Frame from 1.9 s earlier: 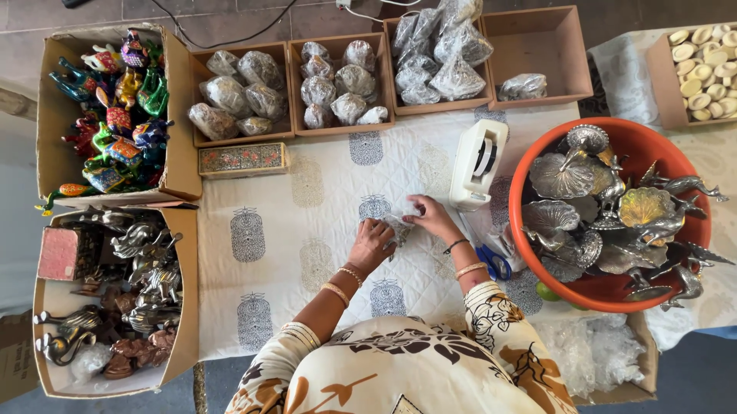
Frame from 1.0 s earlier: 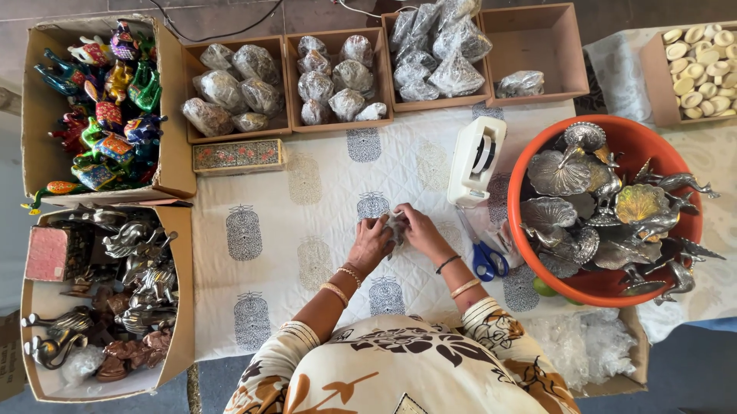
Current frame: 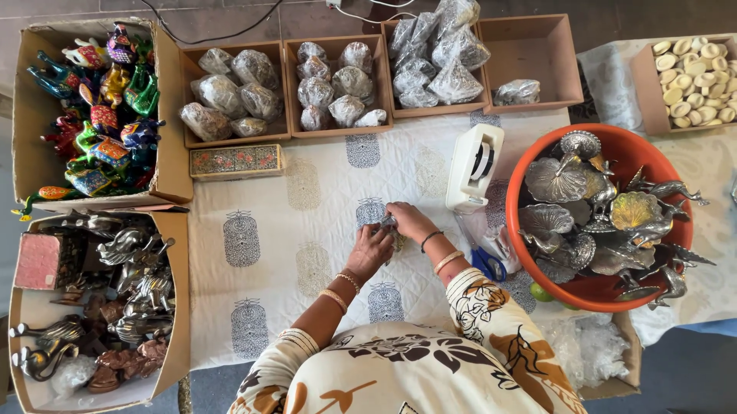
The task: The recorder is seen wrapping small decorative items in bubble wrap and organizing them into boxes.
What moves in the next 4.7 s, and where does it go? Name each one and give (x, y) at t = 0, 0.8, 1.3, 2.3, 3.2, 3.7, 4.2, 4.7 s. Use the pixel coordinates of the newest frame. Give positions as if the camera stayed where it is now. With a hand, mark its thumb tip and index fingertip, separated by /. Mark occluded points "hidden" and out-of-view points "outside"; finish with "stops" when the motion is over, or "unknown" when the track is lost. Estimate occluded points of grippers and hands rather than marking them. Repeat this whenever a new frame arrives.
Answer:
right hand: (393, 223)/(388, 213) (401, 227)/(400, 217) (395, 247)/(393, 225) (392, 235)/(396, 231) (398, 234)/(400, 226) (400, 233)/(395, 227) (396, 242)/(394, 229) (390, 242)/(396, 227)

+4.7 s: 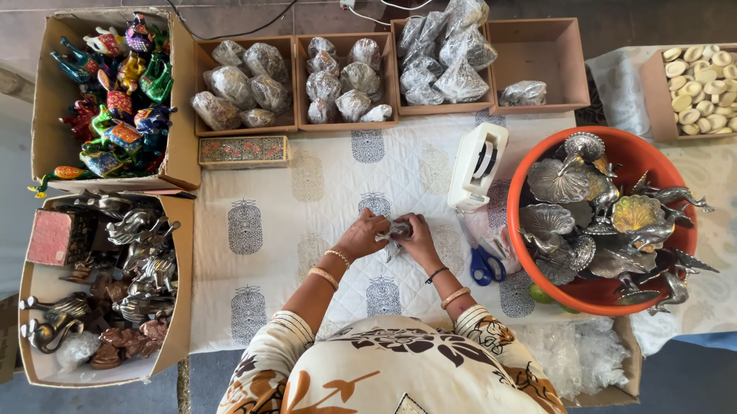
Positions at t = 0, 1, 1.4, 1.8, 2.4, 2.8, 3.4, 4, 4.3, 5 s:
right hand: (391, 236)/(398, 220) (478, 183)/(483, 188) (486, 185)/(488, 187) (480, 199)/(482, 201) (474, 204)/(474, 206) (471, 204)/(473, 206) (454, 218)/(457, 222) (391, 219)/(396, 216) (389, 222)/(394, 214) (397, 224)/(402, 214)

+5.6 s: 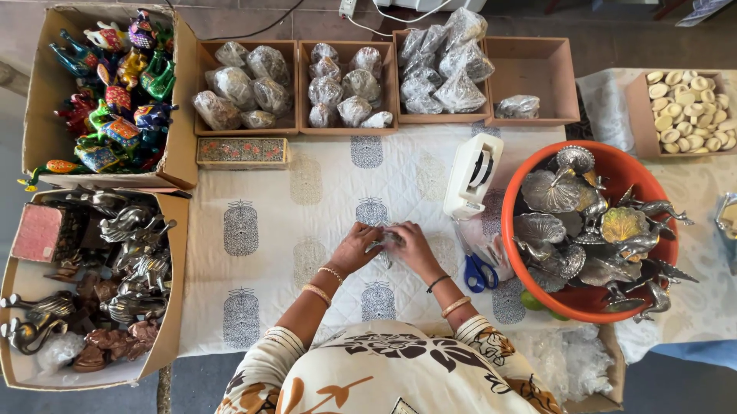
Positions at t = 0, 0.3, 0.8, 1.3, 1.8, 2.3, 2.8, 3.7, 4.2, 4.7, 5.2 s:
right hand: (385, 245)/(386, 229) (383, 249)/(384, 232) (387, 239)/(384, 231) (388, 238)/(385, 234) (388, 231)/(384, 228) (387, 233)/(386, 229) (386, 229)/(387, 222) (487, 201)/(488, 195) (471, 195)/(472, 198) (470, 211)/(475, 212) (467, 213)/(470, 214)

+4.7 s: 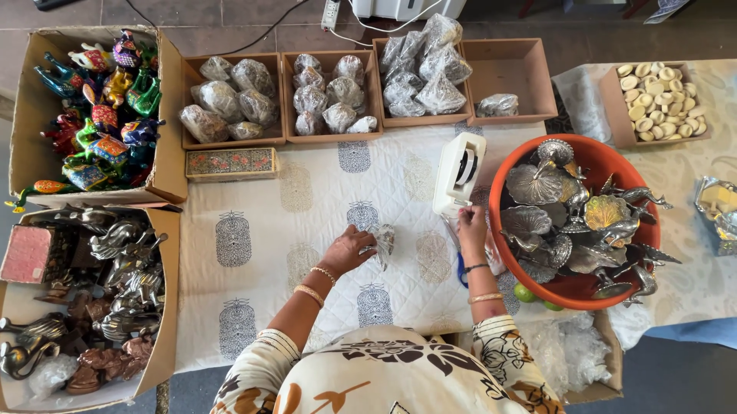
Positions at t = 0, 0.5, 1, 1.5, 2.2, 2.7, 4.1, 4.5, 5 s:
small silver ornament in clear bubble wrap: (383, 244) (384, 244) (380, 240) (377, 243) (377, 244) (377, 246) (355, 244) (317, 240) (276, 227)
left hand: (375, 252)/(373, 245) (376, 252)/(373, 245) (373, 252)/(371, 244) (372, 254)/(370, 243) (372, 255)/(367, 241) (370, 257)/(371, 241) (348, 251)/(346, 228) (310, 243)/(309, 234) (271, 234)/(265, 218)
right hand: (459, 210)/(463, 210) (456, 211)/(459, 212) (383, 243)/(385, 241) (377, 238)/(381, 239) (375, 239)/(384, 230) (379, 248)/(386, 234) (374, 235)/(357, 239) (378, 234)/(381, 219) (385, 248)/(385, 228)

